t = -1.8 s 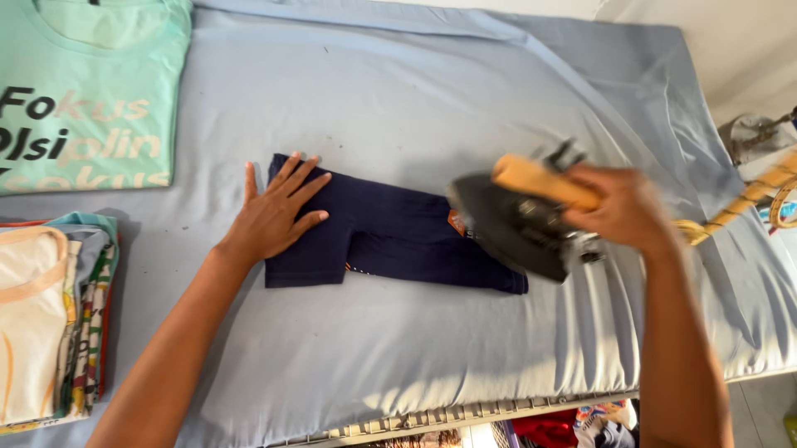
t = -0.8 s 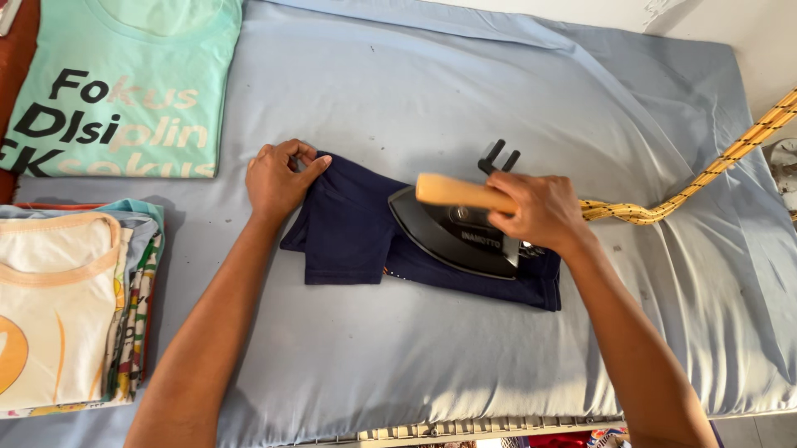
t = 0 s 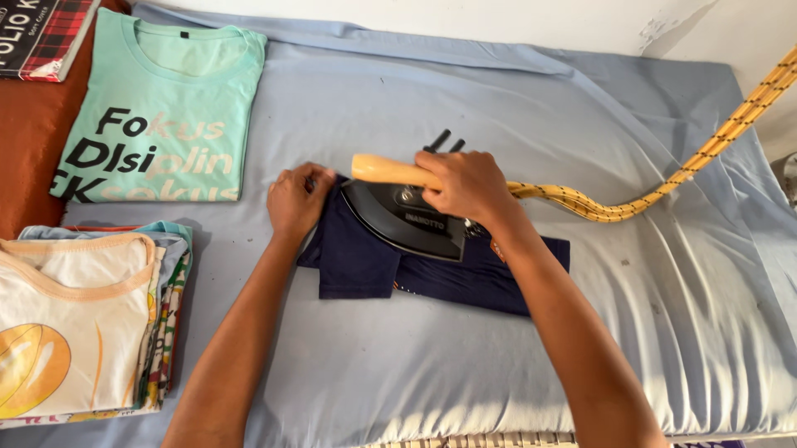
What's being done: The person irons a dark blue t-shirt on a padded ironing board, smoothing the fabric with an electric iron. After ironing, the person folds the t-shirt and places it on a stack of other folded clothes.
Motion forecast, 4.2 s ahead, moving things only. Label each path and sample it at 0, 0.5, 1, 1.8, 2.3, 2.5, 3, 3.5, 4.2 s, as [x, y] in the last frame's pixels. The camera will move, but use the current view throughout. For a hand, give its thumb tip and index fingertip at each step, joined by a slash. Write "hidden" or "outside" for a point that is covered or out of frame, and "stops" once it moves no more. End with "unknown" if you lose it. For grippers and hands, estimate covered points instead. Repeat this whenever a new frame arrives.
dark blue t-shirt: [405, 268] [397, 262] [422, 252] [434, 246] [447, 247] [422, 261] [461, 261] [425, 259] [425, 259]
black iron with wooden handle: [408, 209] [456, 224] [600, 263] [665, 280] [665, 280] [665, 280] [665, 280] [665, 280] [654, 259]
left hand: [333, 172]/[324, 179] [343, 196]/[313, 164] [337, 198]/[310, 164] [315, 282]/[324, 278] [322, 273]/[327, 267] [330, 207]/[327, 211] [369, 223]/[369, 184] [512, 304]/[492, 230] [425, 249]/[416, 203]
right hand: [431, 190]/[427, 175] [466, 206]/[459, 186] [621, 259]/[624, 222] [390, 311]/[375, 303] [387, 267]/[386, 262] [398, 209]/[397, 210] [377, 256]/[385, 208] [528, 273]/[559, 242] [652, 235]/[682, 230]

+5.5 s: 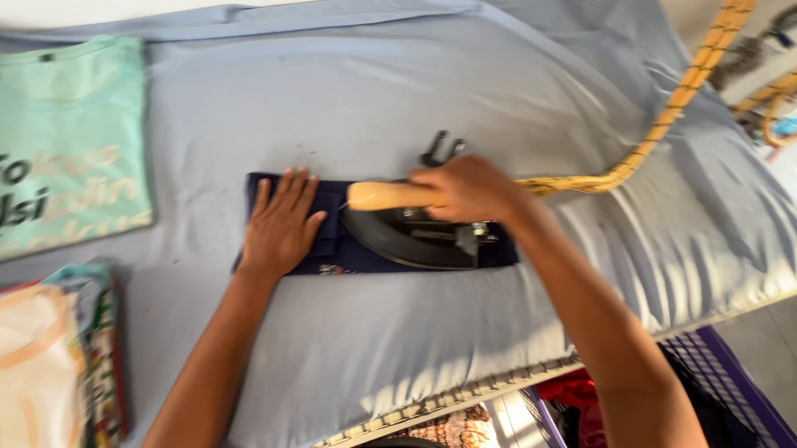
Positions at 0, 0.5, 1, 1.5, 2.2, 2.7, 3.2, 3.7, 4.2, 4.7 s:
dark blue t-shirt: [355, 249] [355, 249] [355, 249] [345, 230] [306, 220] [307, 213] [409, 192] [386, 203] stops
black iron with wooden handle: [417, 221] [461, 218] [564, 184] [573, 173] [573, 173] [573, 173] [573, 173] [517, 200] [486, 199] [474, 185]
left hand: [323, 210]/[312, 175] [315, 215]/[305, 179] [321, 218]/[308, 183] [482, 230]/[487, 190] [243, 219]/[223, 197] [268, 217]/[210, 175] [407, 161]/[413, 119] [428, 149]/[422, 118] [429, 128]/[420, 132] [418, 130]/[409, 130]
right hand: [432, 208]/[418, 183] [475, 200]/[479, 180] [582, 173]/[601, 152] [522, 233]/[514, 204] [357, 238]/[363, 196] [342, 229]/[363, 171] [579, 143]/[623, 110] [535, 188]/[558, 160] [505, 182]/[508, 164] [499, 168]/[492, 145]

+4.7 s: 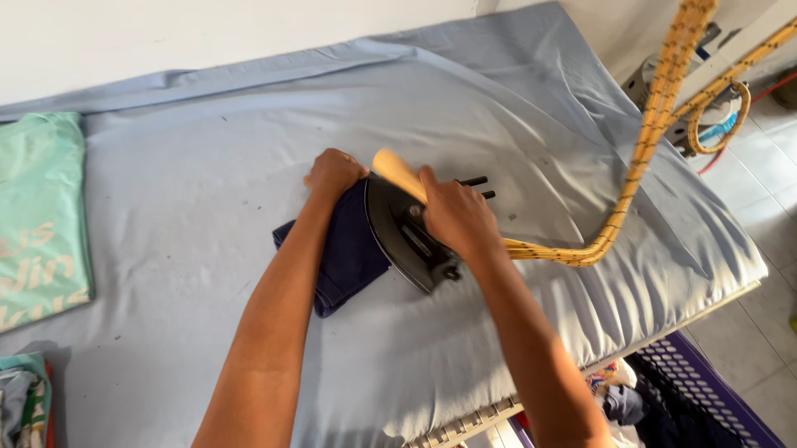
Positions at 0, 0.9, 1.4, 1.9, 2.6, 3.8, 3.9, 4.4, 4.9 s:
black iron with wooden handle: [413, 227] [387, 237] [385, 230] [379, 226] [378, 218] [364, 205] [366, 210] [356, 229] [344, 230]
left hand: [365, 174]/[357, 175] [299, 217]/[277, 233] [299, 221]/[278, 227] [301, 231]/[279, 222] [330, 285]/[290, 253] [270, 223]/[261, 249] [270, 218]/[262, 240] [269, 218]/[259, 238] [230, 206]/[216, 206]
right hand: [435, 207]/[426, 185] [406, 212]/[397, 191] [399, 208]/[394, 184] [400, 200]/[389, 176] [391, 193]/[382, 167] [381, 188]/[359, 165] [388, 195]/[358, 163] [372, 205]/[362, 186] [365, 203]/[355, 188]

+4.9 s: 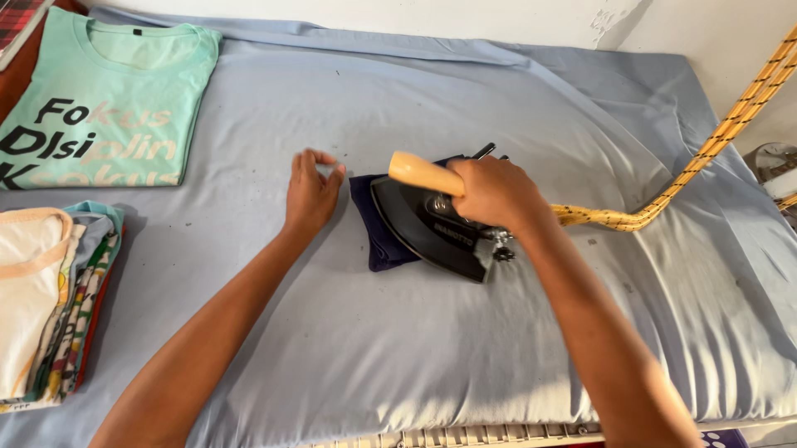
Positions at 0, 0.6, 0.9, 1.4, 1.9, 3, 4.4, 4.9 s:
dark blue t-shirt: [384, 239] [384, 239] [384, 239] [384, 239] [384, 239] [384, 239] [384, 239] [434, 219]
black iron with wooden handle: [436, 219] [438, 214] [449, 223] [469, 212] [471, 206] [423, 217] [590, 237] [590, 237]
left hand: [341, 169]/[329, 166] [332, 134]/[335, 156] [374, 148]/[366, 163] [390, 192]/[371, 190] [381, 180]/[373, 188] [342, 146]/[335, 158] [390, 169]/[380, 172] [469, 173]/[464, 175]
right hand: [464, 200]/[458, 185] [463, 207]/[436, 186] [481, 214]/[472, 189] [502, 200]/[495, 170] [506, 189]/[506, 174] [453, 204]/[449, 187] [532, 229]/[549, 195] [482, 227]/[495, 216]

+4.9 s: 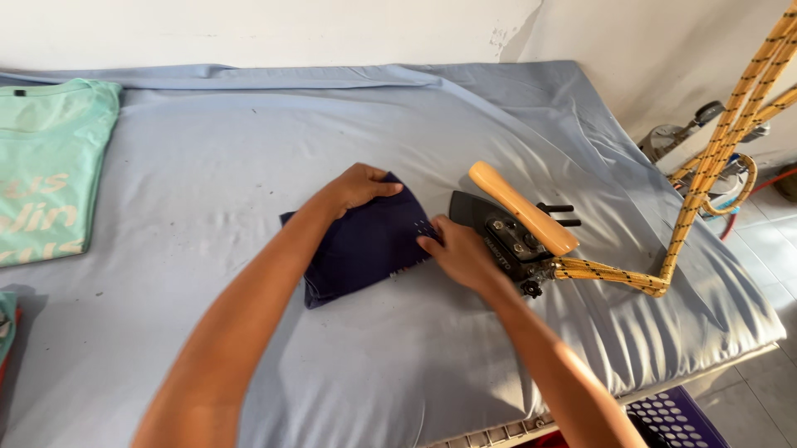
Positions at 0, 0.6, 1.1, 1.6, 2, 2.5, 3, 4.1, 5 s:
dark blue t-shirt: [364, 243] [365, 150] [345, 227] stops
black iron with wooden handle: [511, 234] [511, 234] [506, 245] [430, 263] [401, 249] [365, 241] [388, 293] [360, 238] [427, 265]
left hand: [400, 188]/[396, 191] [324, 170]/[312, 157] [322, 223]/[321, 200] [367, 238]/[360, 199] [346, 194]/[329, 189] [343, 183]/[327, 182] [340, 174]/[326, 176] [315, 231]/[286, 189] [352, 252]/[338, 210]
right hand: [420, 240]/[431, 227] [430, 199]/[425, 187] [515, 219]/[536, 202] [448, 238]/[470, 231] [423, 237]/[442, 221] [394, 224]/[404, 214] [428, 280]/[429, 258] [399, 208]/[396, 196] [461, 245]/[470, 228]

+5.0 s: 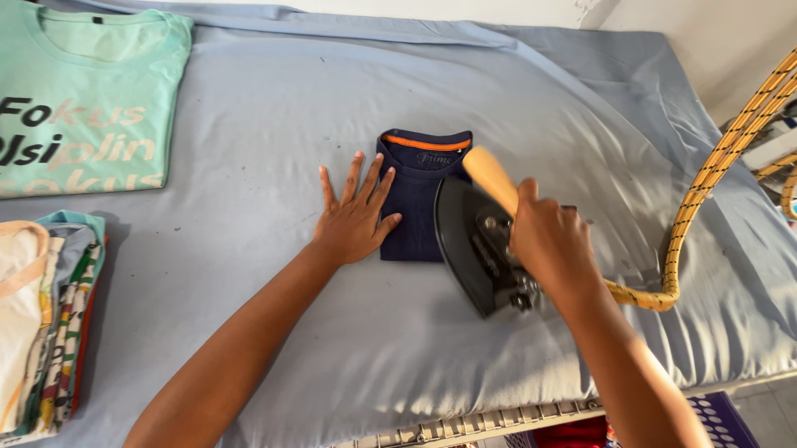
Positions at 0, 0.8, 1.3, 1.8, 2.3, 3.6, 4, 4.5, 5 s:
black iron with wooden handle: [486, 239] [506, 267] [505, 228] [499, 224] [484, 232] [459, 210] [450, 222] [423, 202] [435, 253]
left hand: [400, 216]/[390, 171] [402, 228]/[401, 167] [401, 224]/[402, 170] [399, 204]/[390, 148] [392, 206]/[386, 146] [392, 222]/[374, 186] [390, 237]/[364, 189] [379, 253]/[351, 209] [352, 176]/[331, 161]
right hand: [517, 223]/[531, 206] [540, 255]/[555, 240] [535, 214]/[546, 192] [508, 190]/[535, 192] [499, 204]/[514, 191] [473, 175]/[498, 177] [459, 190]/[482, 186] [420, 161]/[443, 150] [427, 228]/[450, 214]

